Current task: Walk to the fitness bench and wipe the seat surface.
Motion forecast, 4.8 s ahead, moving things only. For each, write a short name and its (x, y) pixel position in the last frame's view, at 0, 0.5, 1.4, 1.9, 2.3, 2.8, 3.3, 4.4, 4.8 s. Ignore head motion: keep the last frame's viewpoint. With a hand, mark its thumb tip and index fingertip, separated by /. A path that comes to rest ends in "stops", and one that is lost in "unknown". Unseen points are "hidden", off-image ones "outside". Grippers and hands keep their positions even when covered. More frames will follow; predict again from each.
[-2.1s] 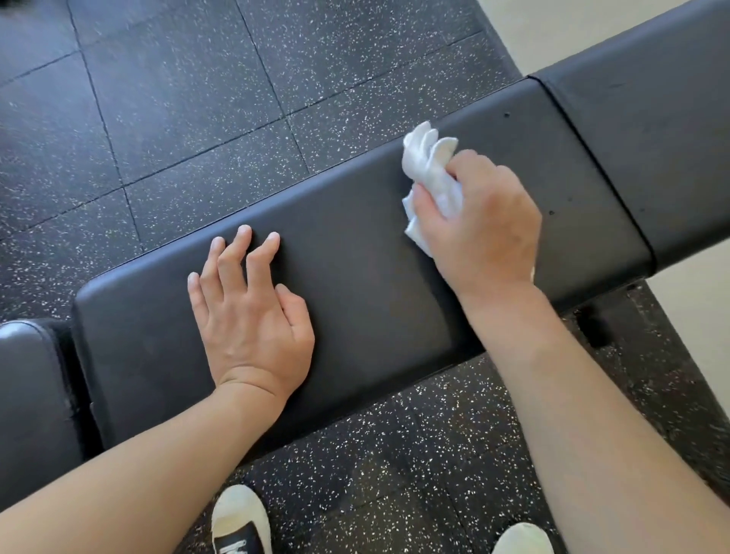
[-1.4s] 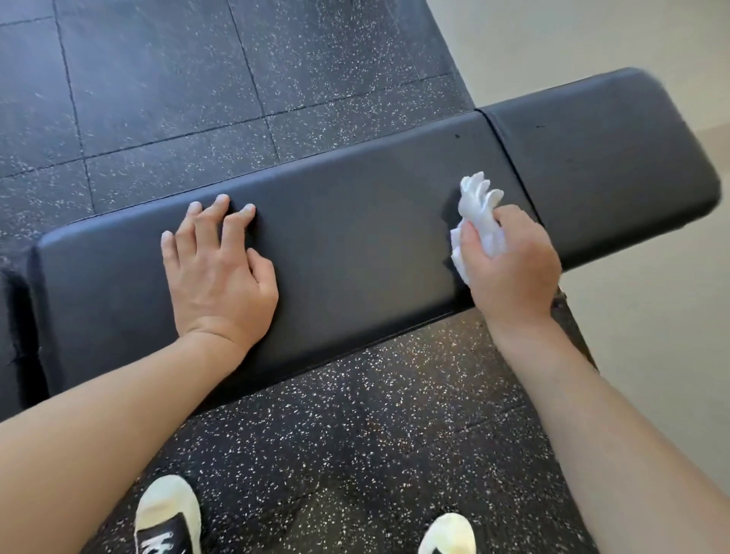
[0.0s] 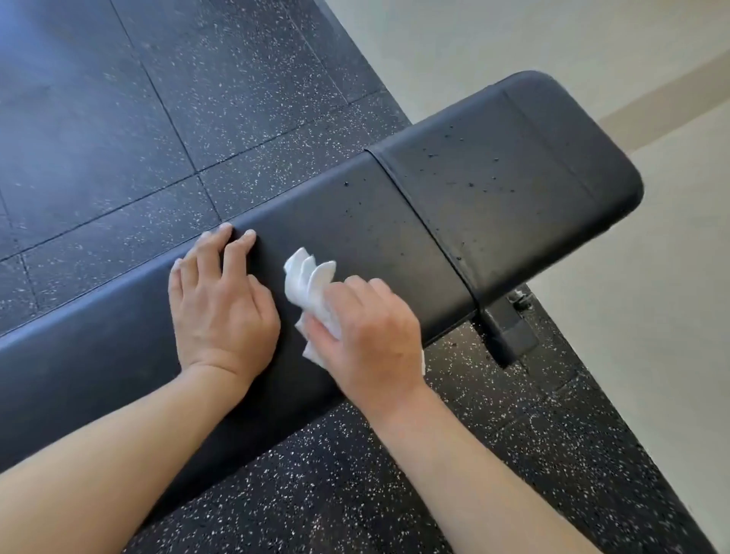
white cleaning wipe: (313, 299) (363, 298) (360, 300) (300, 135) (344, 309) (298, 142) (336, 295) (474, 318) (385, 378)
right hand: (318, 305)/(336, 289) (364, 294)/(379, 302) (359, 295)/(374, 295) (314, 141)/(314, 138) (349, 304)/(368, 310) (312, 147)/(310, 148) (339, 296)/(356, 294) (473, 315)/(468, 322) (384, 368)/(382, 373)

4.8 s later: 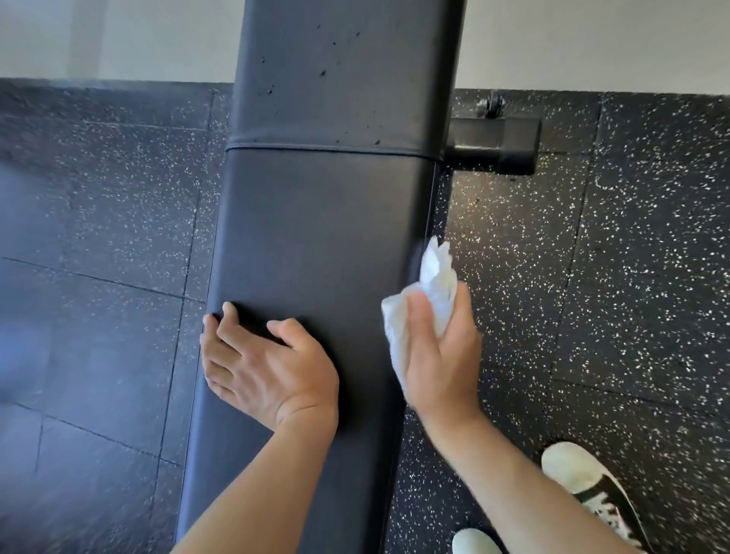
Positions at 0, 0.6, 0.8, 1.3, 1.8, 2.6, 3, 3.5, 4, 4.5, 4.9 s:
white cleaning wipe: (424, 295) (415, 366) (407, 420) (402, 440) (411, 384) (399, 489) (367, 448) (345, 302) (266, 366) (174, 422) (181, 251)
left hand: (271, 328)/(230, 316) (268, 323)/(229, 312) (265, 322)/(228, 310) (293, 505)/(282, 449) (291, 505)/(280, 450) (287, 509)/(279, 450) (291, 508)/(281, 450) (294, 506)/(281, 445) (297, 504)/(283, 446) (301, 504)/(288, 452) (272, 512)/(259, 461)
right hand: (415, 289)/(420, 294) (407, 370)/(409, 374) (400, 420)/(403, 425) (385, 447)/(397, 439) (410, 388)/(410, 386) (389, 494)/(401, 486) (354, 466)/(387, 457) (350, 325)/(360, 291) (273, 375)/(272, 337) (190, 431)/(186, 404) (169, 264)/(204, 234)

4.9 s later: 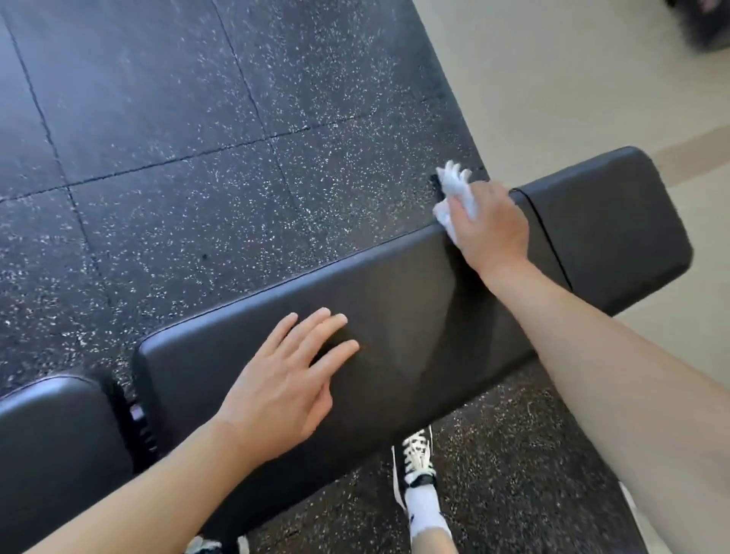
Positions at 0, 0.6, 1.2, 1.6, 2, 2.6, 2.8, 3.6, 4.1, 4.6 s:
white cleaning wipe: (455, 196) (237, 292) (323, 248) (110, 347) (319, 248) (130, 430) (162, 496) (226, 291) (460, 204) (416, 216)
left hand: (322, 379)/(347, 343) (244, 374)/(210, 331) (245, 375)/(214, 328) (217, 466)/(199, 409) (219, 467)/(202, 406) (274, 535)/(221, 483) outside/(262, 524) (233, 424)/(184, 382) (293, 345)/(270, 305) (372, 248)/(364, 261)
right hand: (454, 197)/(466, 204) (259, 301)/(276, 289) (309, 254)/(326, 245) (93, 352)/(129, 339) (300, 236)/(342, 256) (155, 449)/(162, 422) (196, 496)/(195, 477) (207, 284)/(259, 284) (441, 196)/(464, 201) (412, 222)/(421, 213)

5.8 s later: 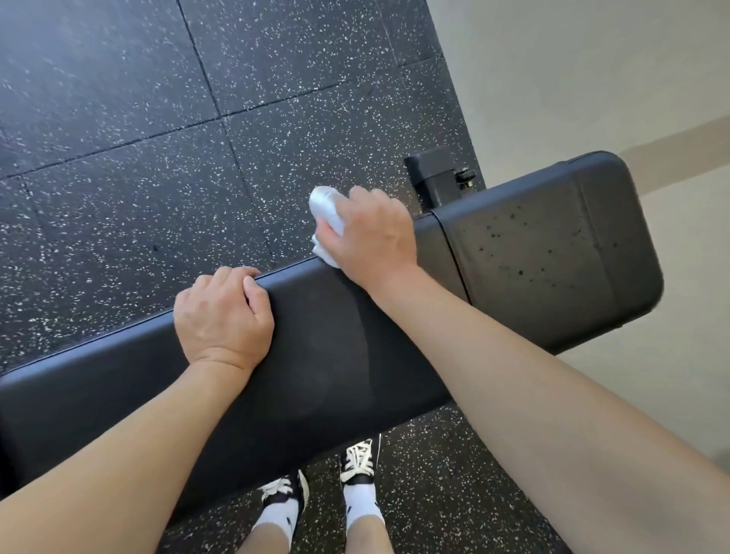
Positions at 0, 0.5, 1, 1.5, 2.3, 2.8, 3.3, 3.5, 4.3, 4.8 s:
white cleaning wipe: (327, 219) (264, 225) (373, 314) (529, 278) (485, 194) (558, 169) (436, 244) (475, 353) (560, 326) (438, 251)
left hand: (245, 282)/(248, 282) (247, 282)/(252, 293) (336, 284)/(332, 254) (397, 270)/(378, 236) stops
right hand: (335, 216)/(349, 219) (269, 224)/(291, 230) (373, 320)/(387, 302) (528, 282)/(534, 271) (489, 196)/(496, 184) (562, 161)/(566, 180) (442, 249)/(448, 243) (487, 349)/(485, 331) (564, 323)/(565, 313) (438, 266)/(453, 245)

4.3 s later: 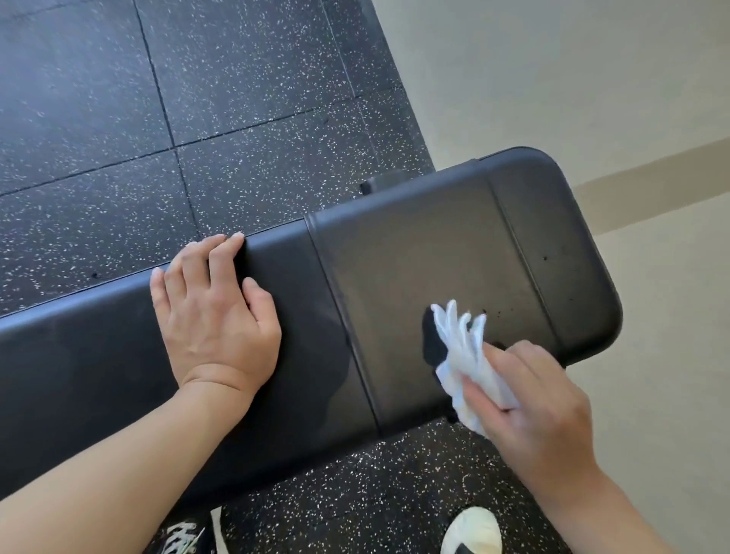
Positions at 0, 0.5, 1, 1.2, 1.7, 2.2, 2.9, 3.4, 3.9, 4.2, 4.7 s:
white cleaning wipe: (470, 363) (294, 260) (427, 197) (287, 202) (407, 164) (421, 168) (448, 255) (345, 416) (564, 368) (425, 434) (566, 372)
left hand: (247, 284)/(231, 243) (250, 284)/(234, 243) (250, 286)/(232, 244) (249, 288)/(232, 244) (250, 288)/(230, 244) (249, 288)/(231, 242) (256, 284)/(236, 242) (279, 321)/(316, 277) (413, 327)/(458, 294) (412, 328)/(457, 292) (407, 326)/(453, 290)
right hand: (474, 359)/(476, 345) (294, 279)/(318, 254) (427, 196)/(442, 215) (276, 187)/(309, 197) (386, 172)/(418, 155) (413, 158)/(434, 162) (446, 258)/(466, 263) (342, 413)/(353, 429) (573, 379)/(557, 386) (425, 438)/(414, 445) (573, 377)/(553, 379)

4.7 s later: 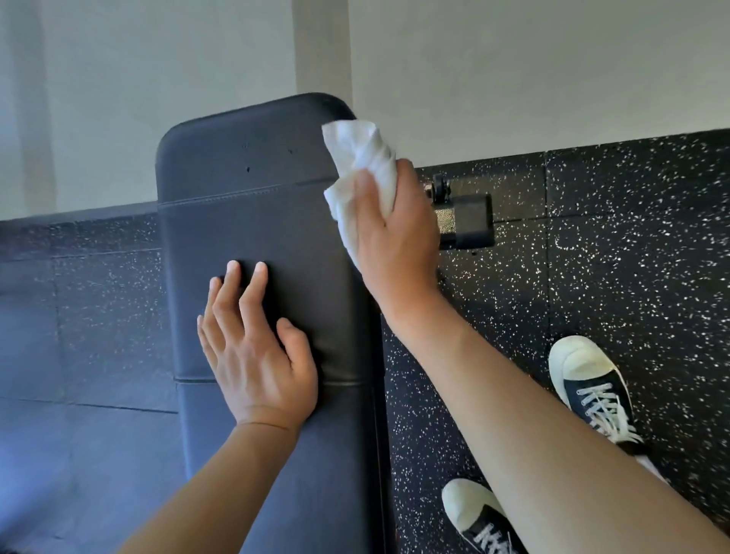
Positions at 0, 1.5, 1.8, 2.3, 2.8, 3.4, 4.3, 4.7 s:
white cleaning wipe: (360, 177) (181, 176) (163, 187) (131, 151) (276, 179) (122, 210) (135, 182) (157, 204)
left hand: (278, 324)/(256, 270) (289, 324)/(262, 269) (293, 325)/(263, 269) (293, 322)/(265, 267) (215, 276)/(190, 241) (182, 242)/(182, 252) (195, 244)/(182, 246) (197, 244)/(183, 246)
right hand: (362, 174)/(372, 188) (202, 184)/(194, 141) (168, 191)/(167, 158) (131, 154)/(138, 136) (268, 178)/(287, 165) (114, 214)/(128, 197) (129, 195)/(133, 178) (147, 206)/(161, 176)

